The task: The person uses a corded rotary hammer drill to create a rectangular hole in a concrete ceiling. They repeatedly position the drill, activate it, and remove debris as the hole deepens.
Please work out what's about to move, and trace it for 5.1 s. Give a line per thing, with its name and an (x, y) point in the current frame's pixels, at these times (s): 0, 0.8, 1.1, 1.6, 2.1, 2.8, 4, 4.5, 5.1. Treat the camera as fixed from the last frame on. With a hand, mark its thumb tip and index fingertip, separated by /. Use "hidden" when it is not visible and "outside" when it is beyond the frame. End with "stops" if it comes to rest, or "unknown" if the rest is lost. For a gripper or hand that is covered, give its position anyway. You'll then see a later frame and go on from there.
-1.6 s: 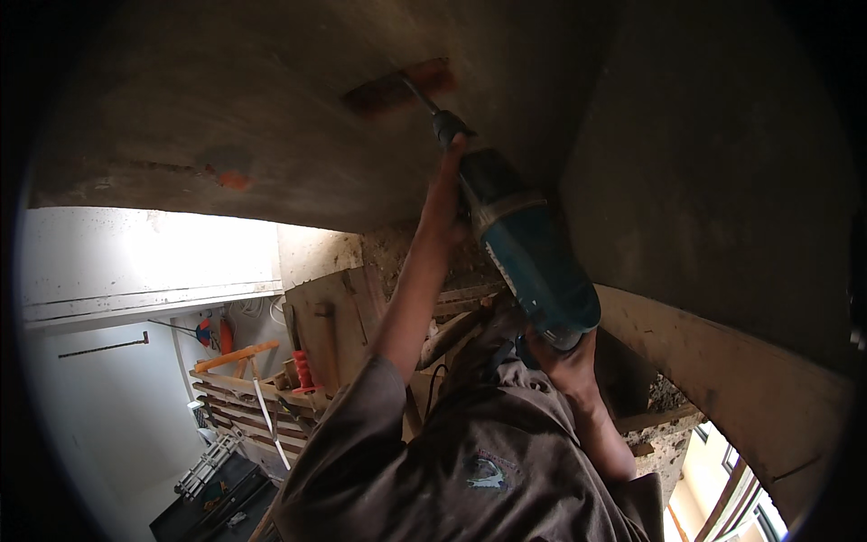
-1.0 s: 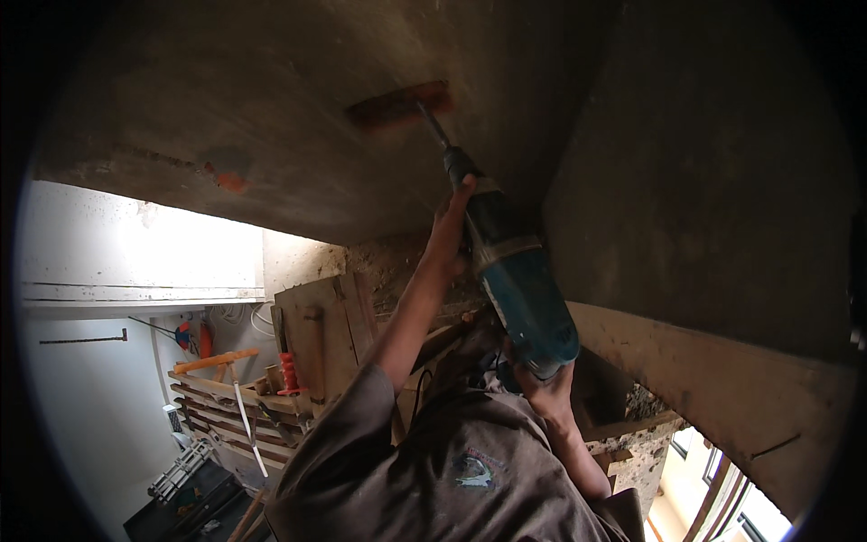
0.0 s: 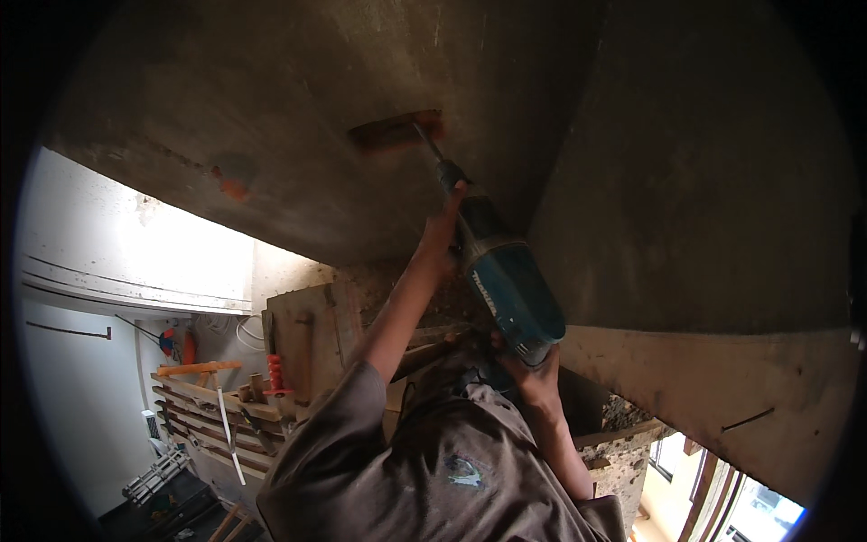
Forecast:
teal Makita rotary hammer drill: (496, 253) (514, 260) (509, 242) (509, 261) (513, 244) (508, 239) (513, 277) (441, 275) (384, 255)
left hand: (461, 185)/(473, 196) (475, 187)/(491, 200) (497, 209)/(479, 175) (474, 189)/(486, 205) (473, 179)/(486, 194) (474, 172)/(490, 188) (473, 203)/(497, 216) (418, 205)/(453, 216) (380, 191)/(423, 198)
right hand: (502, 353)/(507, 325) (517, 361)/(527, 332) (514, 337)/(522, 319) (511, 358)/(519, 329) (523, 345)/(533, 309) (516, 334)/(521, 311) (512, 394)/(536, 349) (426, 405)/(484, 339) (355, 372)/(399, 307)

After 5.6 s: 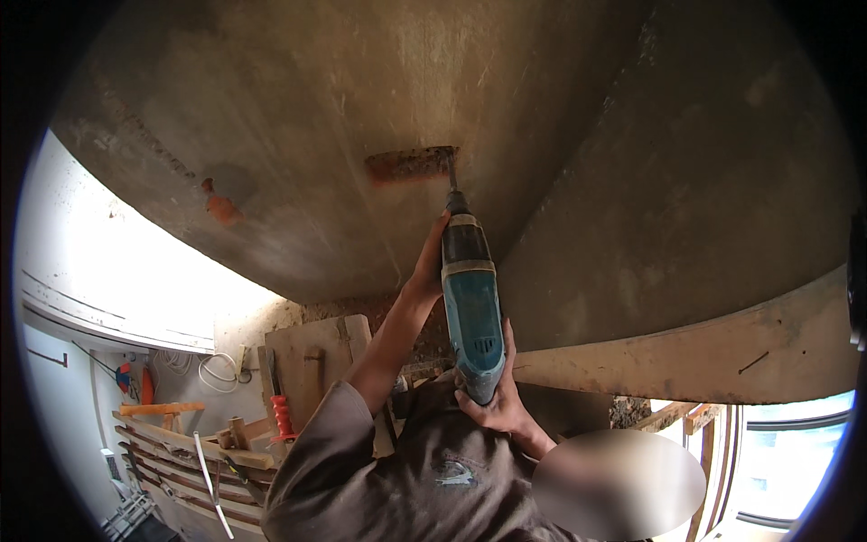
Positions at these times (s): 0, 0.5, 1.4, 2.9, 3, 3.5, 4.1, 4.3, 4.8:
teal Makita rotary hammer drill: (469, 274) (473, 295) (493, 298) (540, 218) (526, 263) (515, 288) (517, 268) (516, 271) (514, 307)
left hand: (446, 215)/(474, 229) (447, 228)/(476, 242) (461, 228)/(485, 241) (492, 167)/(504, 175) (495, 202)/(503, 203) (481, 217)/(495, 228) (483, 210)/(491, 206) (480, 200)/(488, 207) (489, 236)/(497, 243)
right hand: (461, 395)/(508, 323) (474, 418)/(521, 350) (498, 407)/(537, 345) (581, 304)/(597, 265) (555, 351)/(581, 309) (533, 381)/(555, 338) (529, 357)/(555, 316) (537, 362)/(560, 319) (529, 394)/(552, 349)

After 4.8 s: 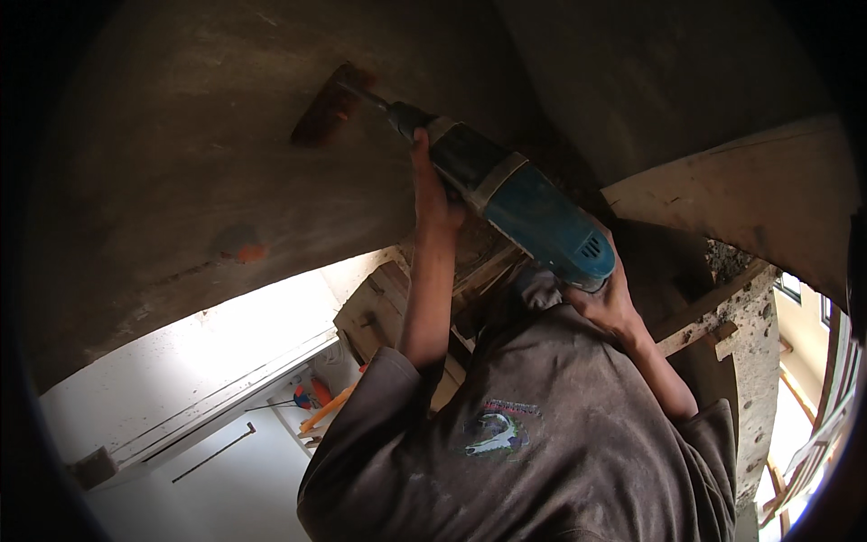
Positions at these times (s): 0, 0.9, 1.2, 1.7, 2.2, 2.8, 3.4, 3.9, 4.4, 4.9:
teal Makita rotary hammer drill: (499, 186) (504, 160) (497, 170) (473, 146) (444, 189) (441, 174) (468, 194) (478, 192) (508, 181) (494, 168)
left hand: (414, 130)/(447, 120) (414, 112)/(437, 105) (413, 121)/(433, 116) (395, 106)/(424, 100) (368, 147)/(396, 131) (367, 141)/(390, 127) (401, 156)/(411, 149) (412, 143)/(427, 140) (468, 137)/(458, 136) (454, 125)/(447, 129)
right hand: (571, 283)/(579, 214) (582, 248)/(587, 189) (572, 259)/(571, 205) (553, 231)/(558, 172) (530, 280)/(527, 214) (526, 259)/(530, 195) (533, 263)/(532, 232) (534, 268)/(534, 240) (562, 246)/(554, 221) (551, 222)/(548, 209)

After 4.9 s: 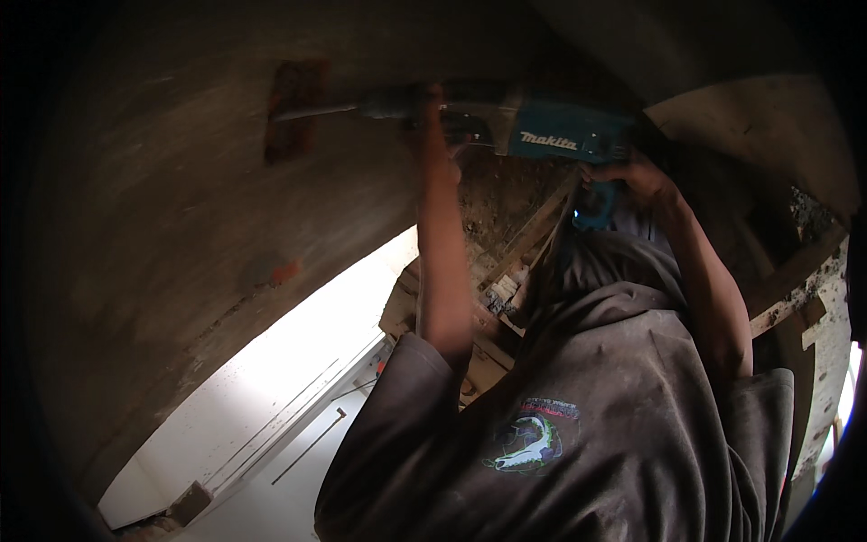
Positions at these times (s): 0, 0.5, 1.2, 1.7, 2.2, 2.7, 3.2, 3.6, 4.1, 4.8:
teal Makita rotary hammer drill: (505, 122) (513, 131) (489, 130) (503, 131) (486, 121) (522, 114) (499, 111) (517, 115) (521, 101) (496, 39)
left hand: (433, 85)/(433, 90) (424, 93)/(426, 95) (410, 96)/(411, 101) (427, 93)/(425, 98) (409, 90)/(411, 92) (443, 76)/(441, 78) (422, 75)/(423, 76) (444, 78)/(441, 76) (447, 67)/(436, 68) (391, 27)/(402, 29)
right hand: (594, 174)/(587, 157) (618, 203)/(597, 155) (591, 199)/(575, 160) (596, 198)/(579, 164) (584, 187)/(575, 159) (625, 181)/(601, 144) (592, 169)/(580, 146) (610, 178)/(589, 142) (599, 148)/(586, 128) (634, 83)/(614, 54)

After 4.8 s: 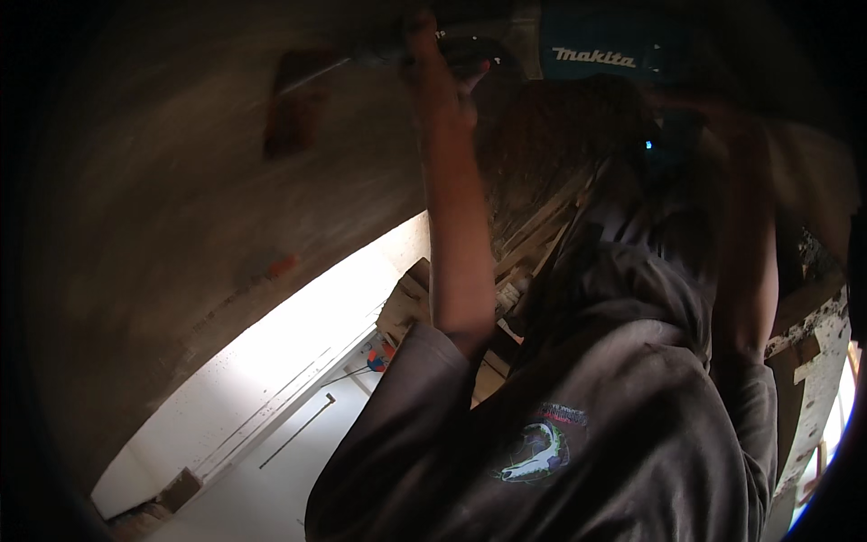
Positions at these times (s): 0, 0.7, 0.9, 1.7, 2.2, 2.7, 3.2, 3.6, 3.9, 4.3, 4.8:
teal Makita rotary hammer drill: (528, 41) (525, 45) (535, 90) (510, 178) (504, 190) (534, 169) (455, 221) (570, 151) (474, 201) (529, 165) (465, 219)
left hand: (415, 16)/(425, 18) (415, 23)/(434, 33) (435, 65)/(443, 74) (409, 142)/(438, 125) (410, 144)/(446, 124) (429, 117)/(472, 102) (373, 189)/(405, 162) (435, 102)/(484, 83) (378, 176)/(418, 148) (416, 119)/(460, 97) (375, 195)/(409, 164)
right hand: (669, 107)/(649, 72) (662, 118)/(638, 74) (662, 170)/(656, 114) (593, 271)/(603, 205) (579, 288)/(583, 223) (619, 276)/(630, 207) (568, 309)/(533, 234) (647, 265)/(659, 192) (591, 291)/(565, 214) (622, 279)/(630, 189) (573, 293)/(543, 221)

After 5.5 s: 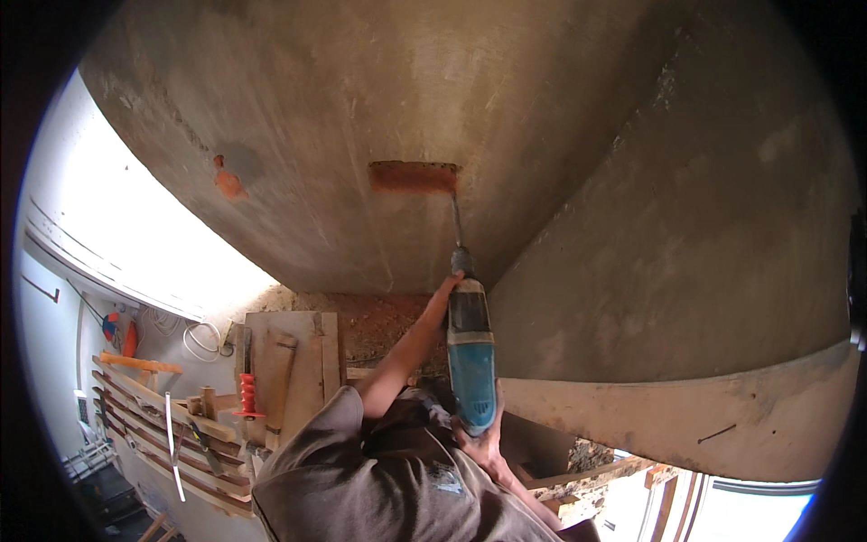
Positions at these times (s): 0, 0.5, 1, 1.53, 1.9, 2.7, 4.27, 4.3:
teal Makita rotary hammer drill: (470, 339) (436, 323) (434, 321) (480, 321) (478, 319) (419, 330) (442, 321) (443, 321)
left hand: (460, 271)/(476, 287) (425, 281)/(456, 297) (425, 276)/(449, 295) (478, 268)/(470, 271) (469, 265)/(478, 271) (411, 269)/(443, 292) (429, 255)/(458, 279) (430, 257)/(459, 281)
right hand: (453, 421)/(496, 381) (415, 404)/(460, 359) (412, 402)/(456, 358) (467, 407)/(469, 397) (454, 410)/(461, 384) (392, 432)/(442, 378) (417, 428)/(474, 368) (420, 430)/(475, 370)

